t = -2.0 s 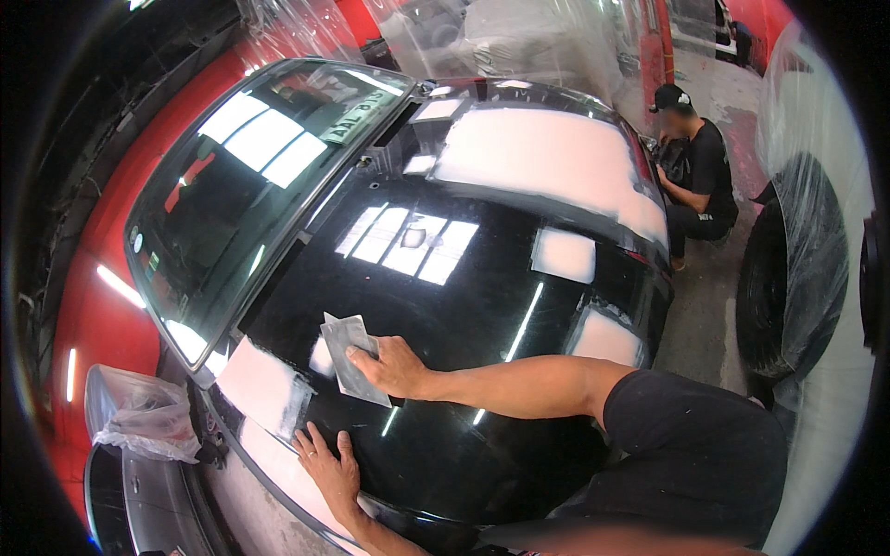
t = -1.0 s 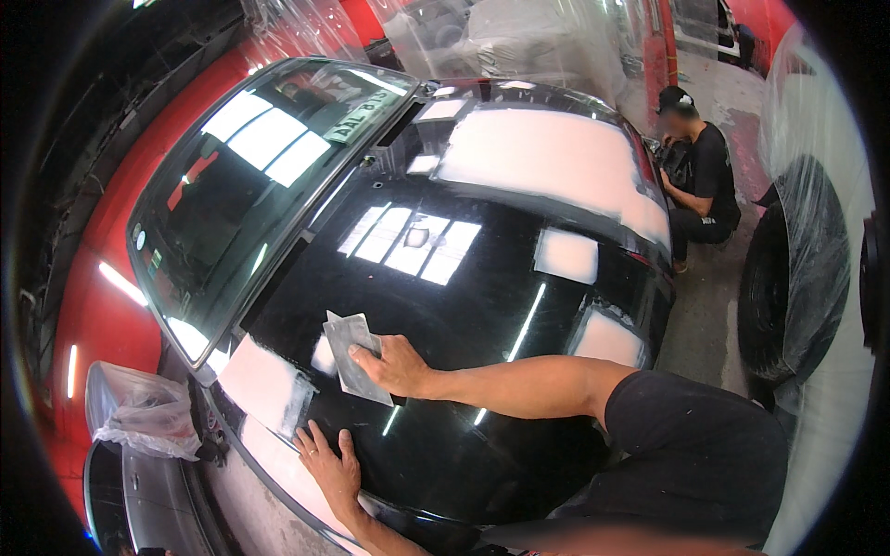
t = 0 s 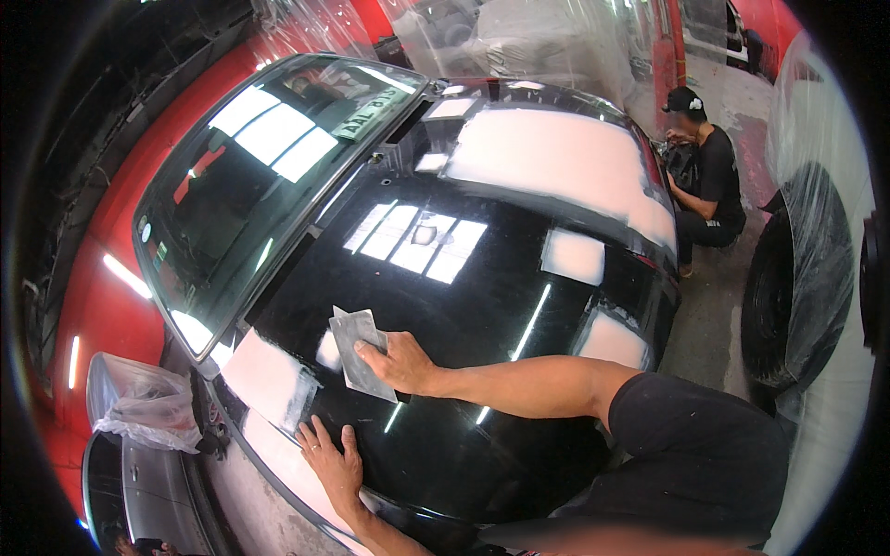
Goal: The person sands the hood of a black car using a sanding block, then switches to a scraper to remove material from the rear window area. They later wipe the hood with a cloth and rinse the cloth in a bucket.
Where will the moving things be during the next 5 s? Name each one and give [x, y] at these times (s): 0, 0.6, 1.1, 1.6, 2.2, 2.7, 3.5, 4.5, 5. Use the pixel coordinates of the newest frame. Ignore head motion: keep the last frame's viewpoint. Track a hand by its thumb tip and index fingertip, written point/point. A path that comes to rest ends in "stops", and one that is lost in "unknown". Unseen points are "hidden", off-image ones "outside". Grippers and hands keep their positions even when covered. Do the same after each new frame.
grey metal scraper blades: [360, 350] [360, 351] [371, 340] [380, 333] [379, 343] [375, 343] [373, 520] [293, 435] [256, 387]
wide mottled steel scraper plate: [363, 356] [363, 356] [369, 352] [378, 347] [374, 353] [372, 351] [378, 525] [254, 500] [170, 372]
right hand: [359, 345]/[371, 356] [359, 345]/[370, 356] [368, 339]/[371, 341] [377, 328]/[372, 325] [376, 339]/[377, 349] [373, 334]/[374, 337] [361, 520]/[352, 498] [290, 444]/[301, 428] [258, 397]/[267, 391]

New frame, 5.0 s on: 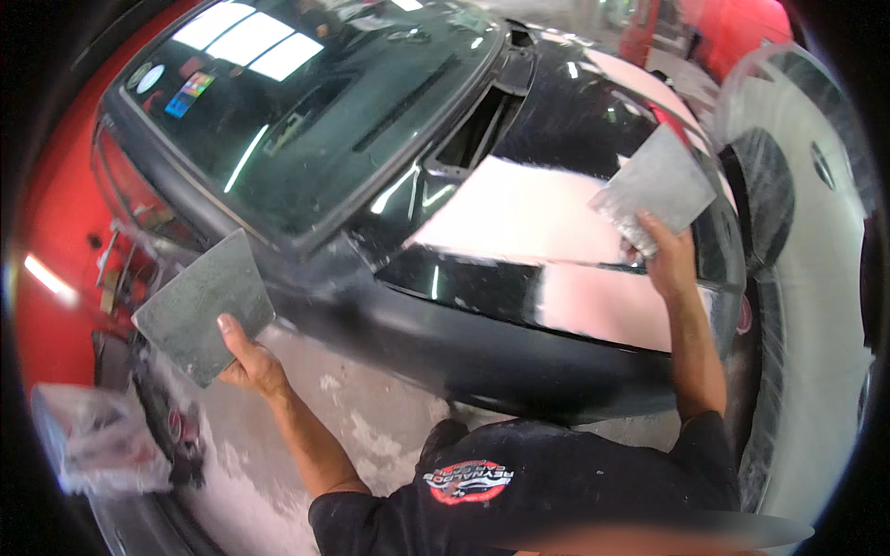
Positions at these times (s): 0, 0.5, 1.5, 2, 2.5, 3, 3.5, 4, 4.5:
grey metal scraper blades: [655, 188] [550, 129] [525, 133] [519, 136] [517, 143] [509, 150] [522, 141] [514, 143] [489, 169]
wide mottled steel scraper plate: [206, 309] [261, 247] [252, 274] stops
left hand: [222, 315]/[205, 305] [264, 265]/[247, 235] [235, 293]/[246, 255] [241, 285]/[224, 252] [237, 291]/[233, 258] [245, 278]/[213, 272] [249, 286]/[231, 262] [234, 296]/[233, 258] [227, 289]/[231, 254]
right hand: [640, 210]/[630, 207] [532, 145]/[538, 157] [510, 163]/[537, 171] [503, 170]/[527, 184] [498, 180]/[522, 194] [492, 186]/[516, 196] [492, 174]/[497, 185] [502, 172]/[517, 187] [468, 204]/[481, 219]

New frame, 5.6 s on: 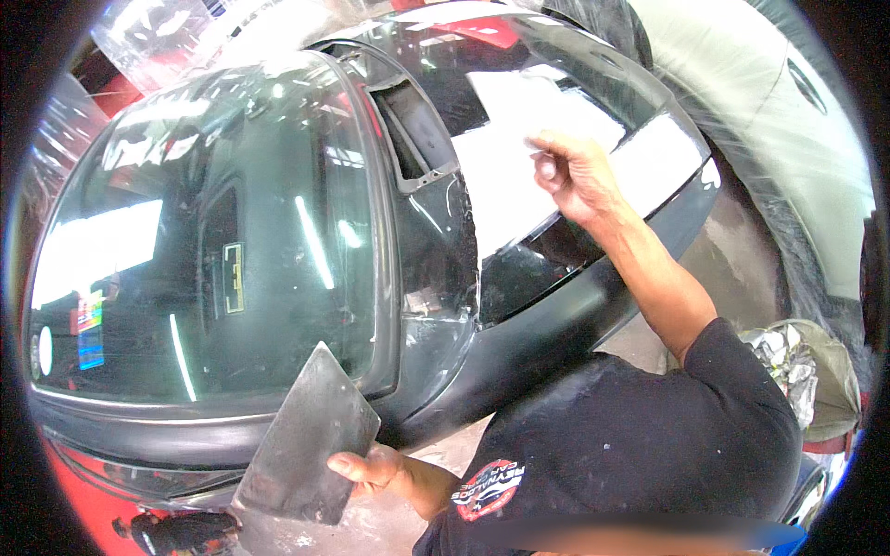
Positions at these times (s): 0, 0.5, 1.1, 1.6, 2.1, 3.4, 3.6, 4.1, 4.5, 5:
grey metal scraper blades: [512, 114] [486, 133] [482, 146] [488, 152] [493, 164] [477, 148] [478, 158] [493, 183] [485, 160] [508, 182]
wide mottled steel scraper plate: [309, 439] [241, 503] [289, 442] [293, 437] [292, 439] [291, 439] [288, 436] [284, 440] [300, 446] [296, 444]
left hand: [331, 459]/[287, 477] [255, 504]/[236, 502] [302, 461]/[250, 442] [317, 449]/[255, 433] [309, 454]/[254, 440] [302, 453]/[256, 443] [300, 449]/[257, 440] [304, 446]/[256, 427] [308, 467]/[269, 438] [311, 469]/[268, 442]
right hand: [536, 131]/[534, 136] [476, 177]/[489, 193] [483, 189]/[503, 189] [483, 201]/[503, 200] [489, 212]/[505, 212] [483, 196]/[505, 190] [484, 206]/[506, 202] [488, 236]/[513, 228] [487, 211]/[507, 202] [500, 239]/[526, 235]

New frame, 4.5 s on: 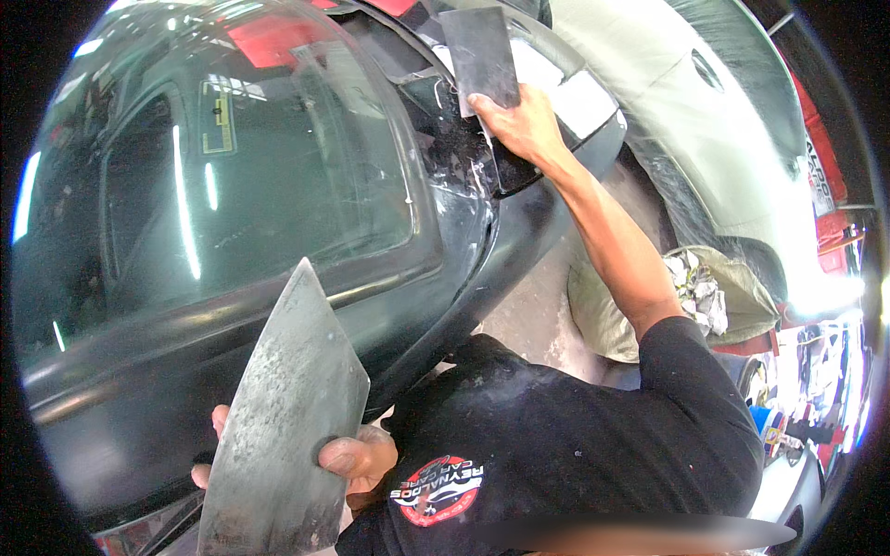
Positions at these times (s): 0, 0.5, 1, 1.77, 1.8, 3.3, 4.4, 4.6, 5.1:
grey metal scraper blades: [481, 58] [507, 78] [491, 61] [529, 91] [533, 90] [444, 9] [510, 58] [513, 62] [488, 70]
wide mottled steel scraper plate: [285, 421] [279, 419] [294, 420] [290, 425] [294, 423] [322, 380] [277, 415] [268, 413] [254, 412]
left hand: [311, 450]/[229, 425] [318, 450]/[231, 433] [300, 444]/[247, 451] [272, 448]/[239, 458] [273, 449]/[241, 459] [352, 454]/[254, 472] [288, 464]/[216, 483] [282, 453]/[211, 470] [272, 421]/[226, 439]
right hand: [479, 102]/[487, 102] [495, 127]/[509, 131] [483, 100]/[490, 100] [503, 135]/[508, 137] [503, 136]/[508, 136] [440, 43]/[450, 44] [490, 102]/[497, 109] [490, 102]/[499, 112] [480, 110]/[486, 113]

